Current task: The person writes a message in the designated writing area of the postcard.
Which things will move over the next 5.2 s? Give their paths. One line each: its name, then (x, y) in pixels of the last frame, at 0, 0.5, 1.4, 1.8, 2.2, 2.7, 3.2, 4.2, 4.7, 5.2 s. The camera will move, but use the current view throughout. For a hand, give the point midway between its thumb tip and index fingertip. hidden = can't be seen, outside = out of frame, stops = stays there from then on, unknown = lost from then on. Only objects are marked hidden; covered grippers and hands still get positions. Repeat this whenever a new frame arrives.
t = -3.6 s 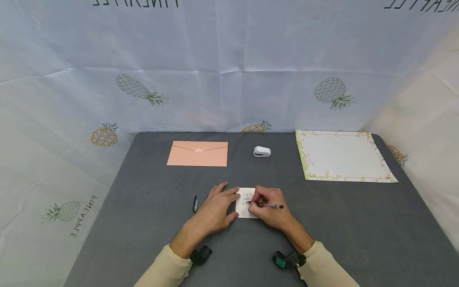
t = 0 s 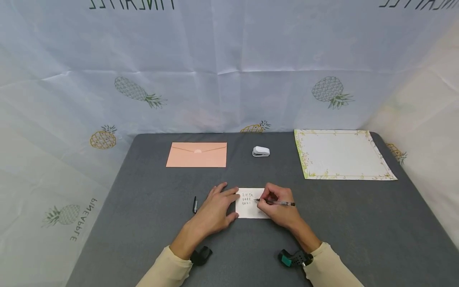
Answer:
clear pen with black grip: (275, 203) (272, 204) (263, 207) (261, 209) (262, 208) (262, 209) (265, 208) stops
right hand: (262, 205) (261, 207) (250, 210) (249, 211) (250, 212) (250, 213) (252, 211) stops

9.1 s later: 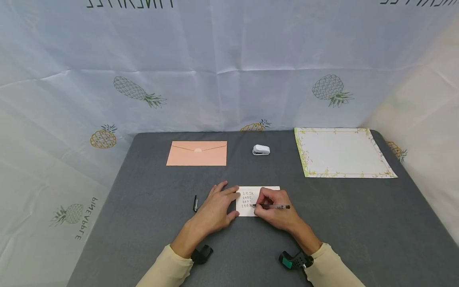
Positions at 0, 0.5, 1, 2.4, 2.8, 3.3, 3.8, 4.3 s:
clear pen with black grip: (271, 206) (272, 205) (273, 206) (275, 205) (278, 204) (278, 202) (280, 199) (289, 196)
right hand: (259, 209) (261, 208) (261, 209) (264, 209) (264, 207) (265, 205) (267, 202) (276, 199)

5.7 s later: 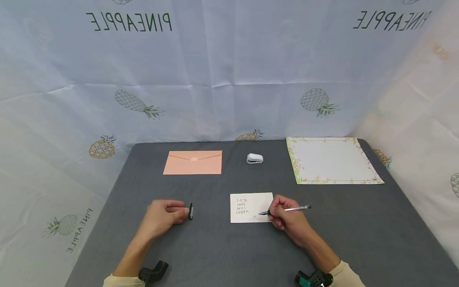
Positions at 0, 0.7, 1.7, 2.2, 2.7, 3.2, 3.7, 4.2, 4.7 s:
clear pen with black grip: (285, 210) (281, 211) (277, 217) (275, 220) (269, 223) (267, 226) (265, 226) (254, 226) (253, 242)
pen cap with black clip: (191, 211) (195, 208) (237, 220) (244, 222) (246, 225) (245, 228) (243, 226) (240, 215) (250, 219)
left hand: (185, 211) (191, 216) (234, 228) (241, 229) (244, 230) (243, 233) (240, 231) (238, 215) (250, 211)
right hand: (273, 215) (270, 216) (264, 222) (260, 224) (254, 228) (252, 230) (252, 228) (258, 233) (253, 242)

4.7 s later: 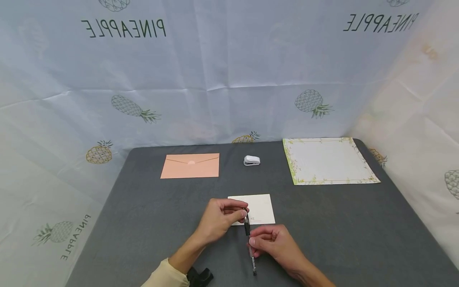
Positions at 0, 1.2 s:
clear pen with black grip: (250, 244) (279, 217)
pen cap with black clip: (247, 221) (275, 196)
left hand: (247, 213) (211, 213)
right hand: (250, 244) (279, 214)

